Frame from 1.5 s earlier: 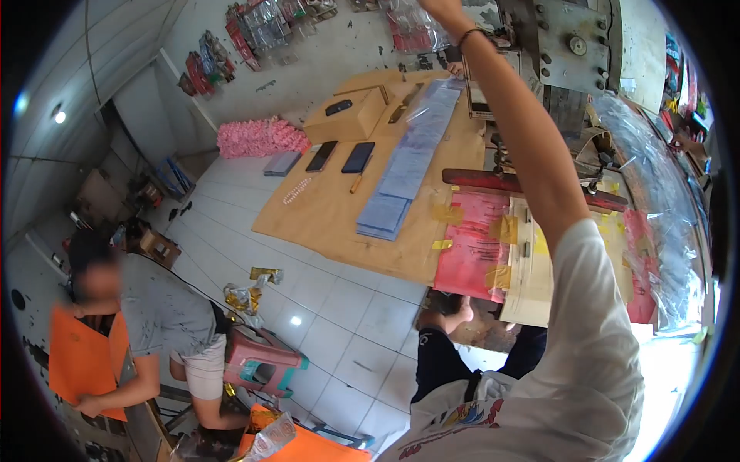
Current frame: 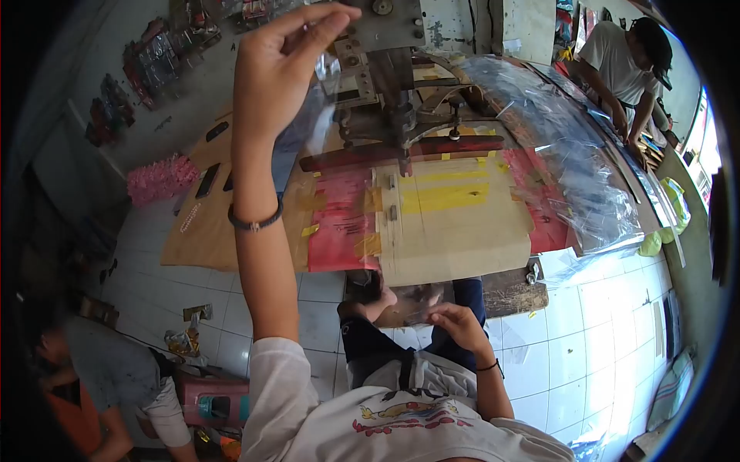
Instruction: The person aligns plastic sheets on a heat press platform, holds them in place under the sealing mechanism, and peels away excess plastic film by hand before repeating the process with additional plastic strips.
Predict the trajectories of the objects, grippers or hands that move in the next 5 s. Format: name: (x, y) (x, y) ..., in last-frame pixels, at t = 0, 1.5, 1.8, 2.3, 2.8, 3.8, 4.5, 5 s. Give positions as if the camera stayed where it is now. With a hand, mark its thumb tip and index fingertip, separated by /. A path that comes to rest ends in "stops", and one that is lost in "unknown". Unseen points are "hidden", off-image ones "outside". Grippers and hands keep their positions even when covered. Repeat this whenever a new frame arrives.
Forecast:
clear plastic strip: (372, 191) (431, 235) (433, 232) (428, 228) (421, 230) stops
left hand: (340, 17)/(345, 10) (435, 268)/(430, 218) (432, 247)/(422, 212) (419, 230)/(407, 202) (411, 221)/(400, 196) (406, 222)/(399, 199) (396, 242)/(383, 219) (407, 253)/(393, 222)
right hand: (434, 317)/(425, 314) (433, 210)/(431, 187) (434, 207)/(433, 187) (420, 192)/(411, 177) (413, 199)/(409, 178) (444, 221)/(437, 209) (451, 209)/(446, 200) (452, 209)/(446, 200)

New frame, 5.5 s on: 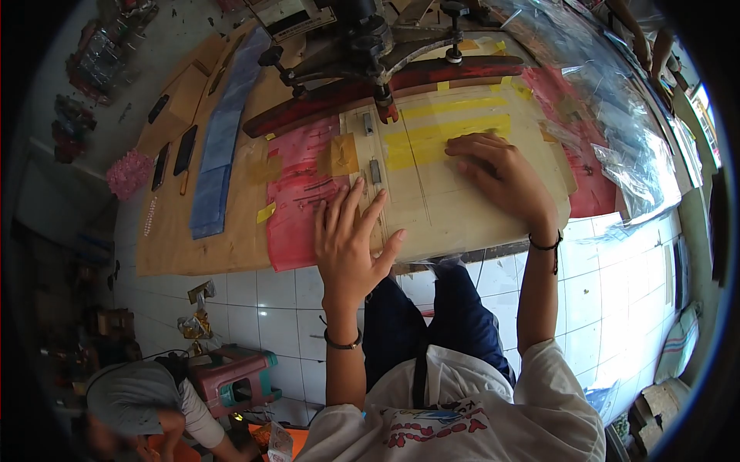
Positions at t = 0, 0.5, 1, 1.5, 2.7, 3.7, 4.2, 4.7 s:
left hand: (397, 232)/(382, 192) (397, 230)/(382, 192) (398, 231)/(382, 191) (401, 230)/(383, 192) (407, 256)/(407, 232) (405, 251)/(407, 230) stops
right hand: (466, 165)/(455, 150) (468, 165)/(457, 153) (468, 169)/(458, 154) (426, 164)/(418, 126) (417, 142)/(426, 115) (435, 160)/(429, 146) (414, 189)/(411, 148) (400, 186)/(402, 142)

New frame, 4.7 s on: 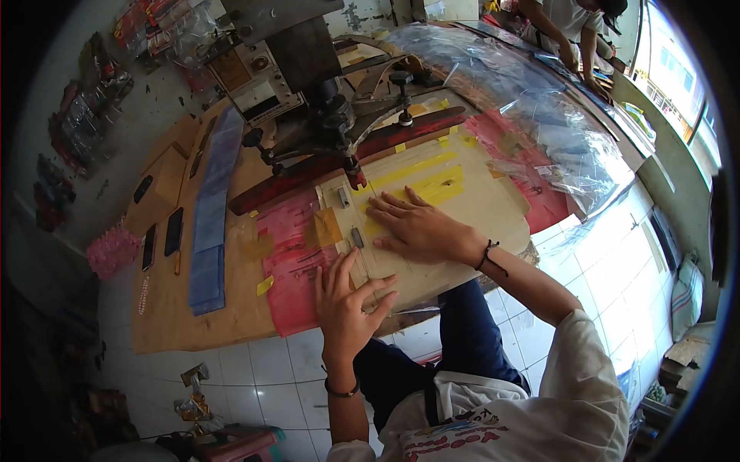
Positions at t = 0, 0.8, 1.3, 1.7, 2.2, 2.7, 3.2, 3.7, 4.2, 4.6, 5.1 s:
left hand: (395, 296)/(390, 280) (390, 283)/(382, 264) (396, 287)/(374, 257) unknown
right hand: (380, 244)/(374, 208) (409, 271)/(402, 228) (393, 229)/(388, 192) (385, 218)/(380, 185) (384, 212)/(378, 192) (394, 239)/(385, 222) (391, 243)/(381, 226) (391, 240)/(383, 226) (394, 242)/(386, 225) (401, 235)/(399, 227) (404, 235)/(401, 225)

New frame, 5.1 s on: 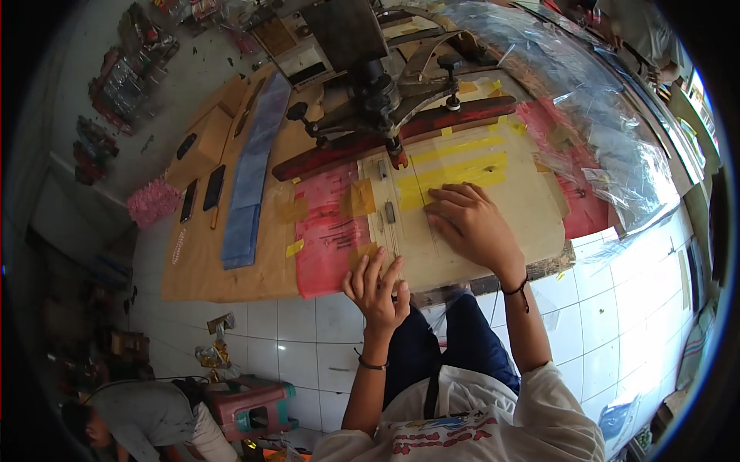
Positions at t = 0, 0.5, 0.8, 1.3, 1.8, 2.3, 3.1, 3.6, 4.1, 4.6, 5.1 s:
clear plastic strip: (428, 229) (428, 227) (428, 226) (430, 225) (430, 225) (427, 227) (428, 231) (424, 236) (430, 229) (426, 222) (367, 360)
left hand: (403, 281)/(398, 258) (402, 281)/(398, 258) (403, 280)/(399, 258) (402, 281)/(397, 258) (408, 282)/(396, 258) (413, 280)/(407, 258) (410, 284)/(400, 257) (417, 279)/(406, 254) (419, 281)/(410, 258) (420, 213)/(423, 212) (226, 364)/(256, 353)

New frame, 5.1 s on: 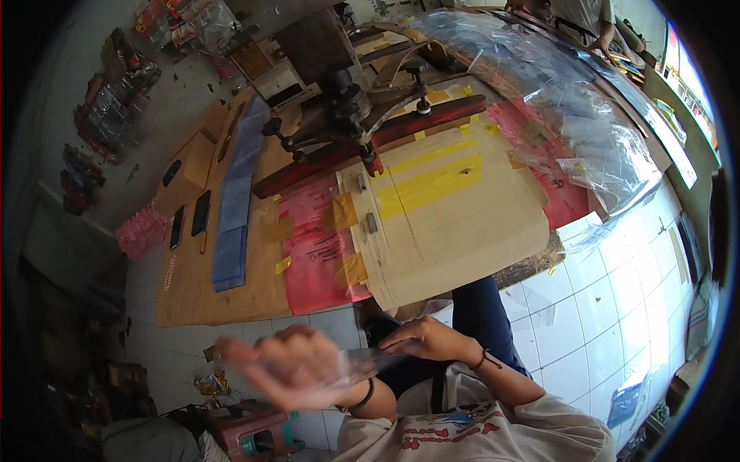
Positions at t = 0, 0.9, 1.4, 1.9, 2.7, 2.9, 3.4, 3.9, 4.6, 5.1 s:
clear plastic strip: (361, 365) (489, 324) (464, 264) (423, 241) (411, 231) stops
left hand: (220, 371)/(247, 357) (343, 395)/(342, 400) (421, 388)/(410, 388) (424, 331)/(421, 325) (414, 259)/(406, 235) (400, 250)/(387, 226) (396, 240)/(381, 216) (395, 239)/(378, 216) (399, 240)/(385, 219) (403, 244)/(383, 217)
right hand: (396, 358)/(387, 347) (540, 209)/(535, 179) (480, 112)/(474, 105) (444, 218)/(421, 209) (413, 201)/(401, 181) (408, 197)/(398, 175) (405, 189)/(399, 169) (403, 197)/(396, 178) (407, 193)/(393, 177) (414, 189)/(400, 177)

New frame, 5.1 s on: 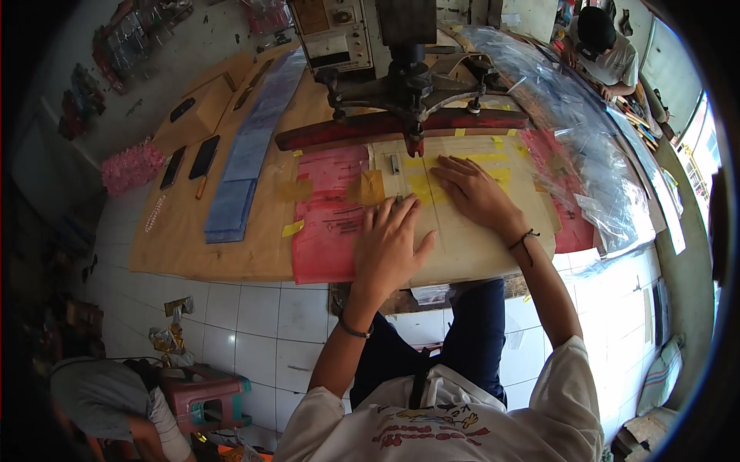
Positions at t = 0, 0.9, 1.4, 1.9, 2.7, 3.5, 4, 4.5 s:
left hand: (431, 233)/(416, 202) (412, 235)/(401, 204) (424, 251)/(401, 204) (425, 278)/(407, 204) (421, 280)/(411, 209) (434, 258)/(408, 211) (431, 258)/(419, 217) (434, 264)/(424, 229)
right hand: (449, 184)/(437, 169) (471, 198)/(464, 186) (471, 199)/(465, 188) (471, 201)/(463, 189) (473, 202)/(466, 192) (424, 203)/(413, 176) (435, 218)/(422, 193) (442, 187)/(446, 172)

